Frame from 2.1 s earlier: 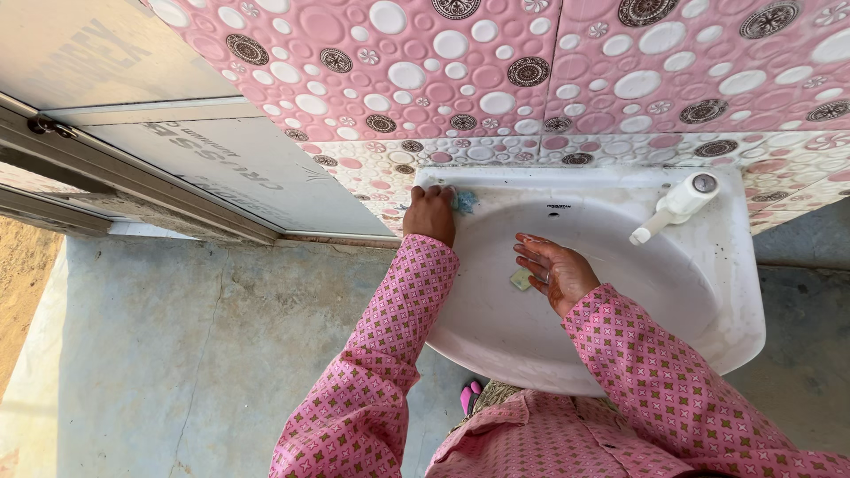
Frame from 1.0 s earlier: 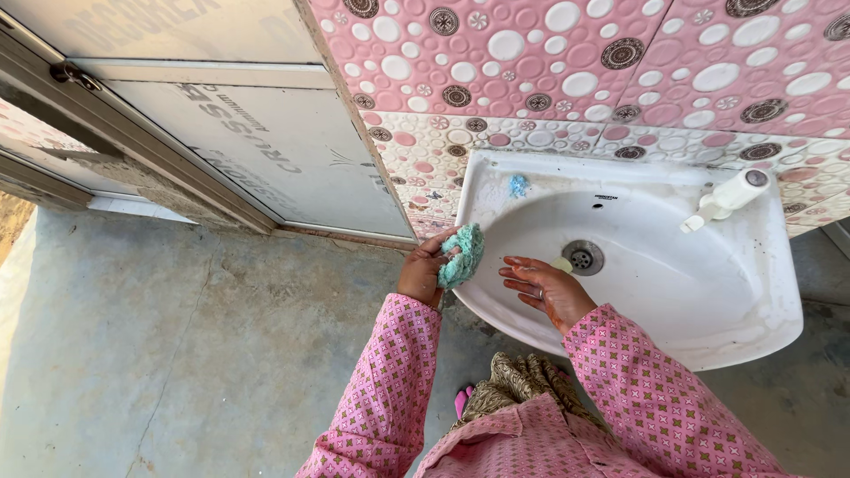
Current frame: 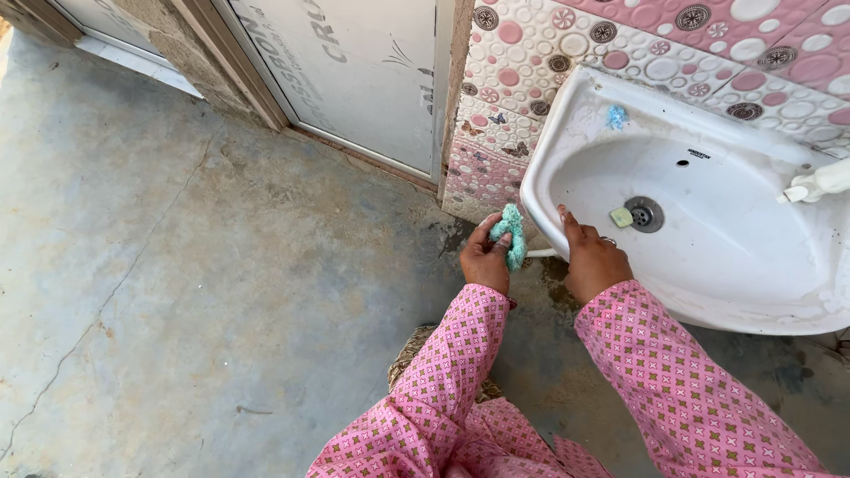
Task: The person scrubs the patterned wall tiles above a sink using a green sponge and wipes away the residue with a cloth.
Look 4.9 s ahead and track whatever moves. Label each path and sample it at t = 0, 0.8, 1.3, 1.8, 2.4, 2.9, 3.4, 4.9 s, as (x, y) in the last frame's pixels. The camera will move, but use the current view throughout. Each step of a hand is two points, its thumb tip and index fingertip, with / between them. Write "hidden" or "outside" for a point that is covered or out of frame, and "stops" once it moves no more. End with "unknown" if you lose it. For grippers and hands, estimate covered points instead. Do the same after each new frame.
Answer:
green scrubbing sponge: (510, 235) (541, 191) (555, 174) (559, 150) (553, 147) (567, 140) (558, 146) (555, 146)
left hand: (510, 236)/(502, 216) (525, 191)/(541, 173) (545, 179)/(553, 163) (544, 151)/(556, 135) (551, 147)/(553, 134) (552, 142)/(565, 125) (554, 142)/(560, 127) (554, 137)/(557, 126)
right hand: (579, 264)/(567, 211) (546, 184)/(572, 165) (553, 192)/(574, 171) (543, 181)/(572, 160) (536, 206)/(567, 161) (535, 203)/(568, 156) (560, 166)/(587, 136) (558, 157)/(579, 123)

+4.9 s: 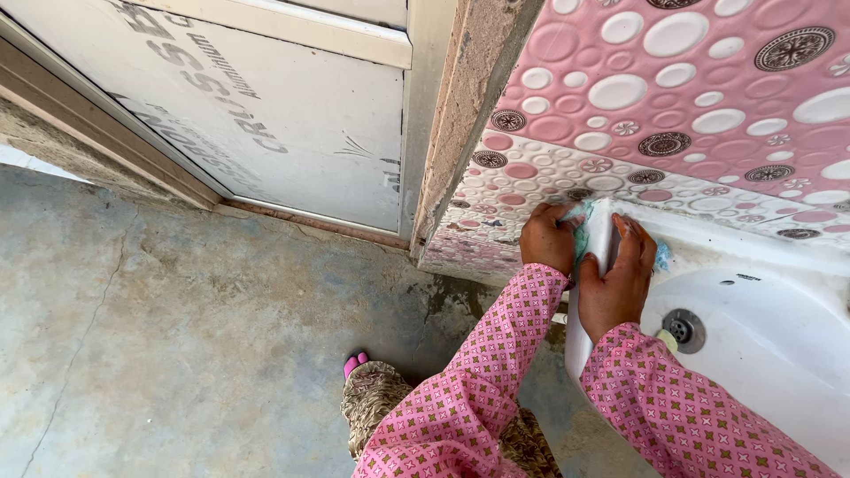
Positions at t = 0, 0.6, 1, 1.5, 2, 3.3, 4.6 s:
green scrubbing sponge: (579, 228) (578, 231) (576, 239) (574, 234) (571, 232) (577, 239) (568, 245)
left hand: (576, 218)/(577, 203) (589, 197)/(585, 199) stops

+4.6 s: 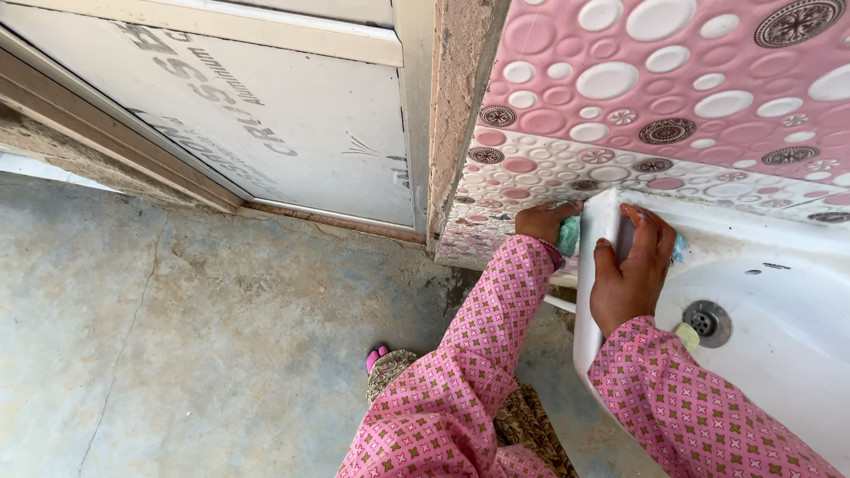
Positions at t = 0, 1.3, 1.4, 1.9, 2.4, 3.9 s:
green scrubbing sponge: (568, 234) (574, 222) (588, 212) (580, 223) (575, 240) (584, 168)
left hand: (586, 189)/(579, 193) (587, 204)/(582, 194) (599, 206)/(599, 193) (583, 226)/(581, 204) (570, 255)/(581, 227) (594, 199)/(611, 178)
right hand: (604, 240)/(626, 204) (602, 238)/(625, 201) (600, 237)/(622, 202) (614, 231)/(620, 199) (612, 226)/(619, 195) (586, 234)/(631, 183)

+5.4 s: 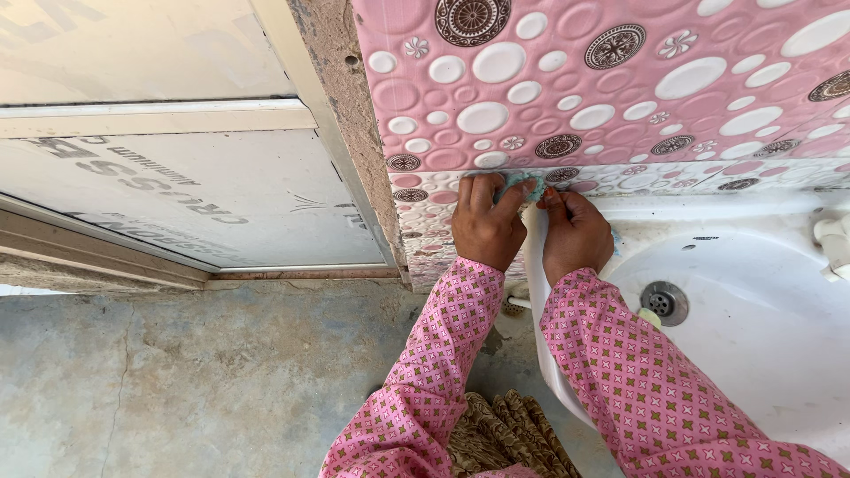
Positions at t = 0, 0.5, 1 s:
green scrubbing sponge: (522, 187) (524, 198) (508, 172)
left hand: (508, 201)/(530, 181) (514, 219)/(533, 198) (498, 197)/(511, 179)

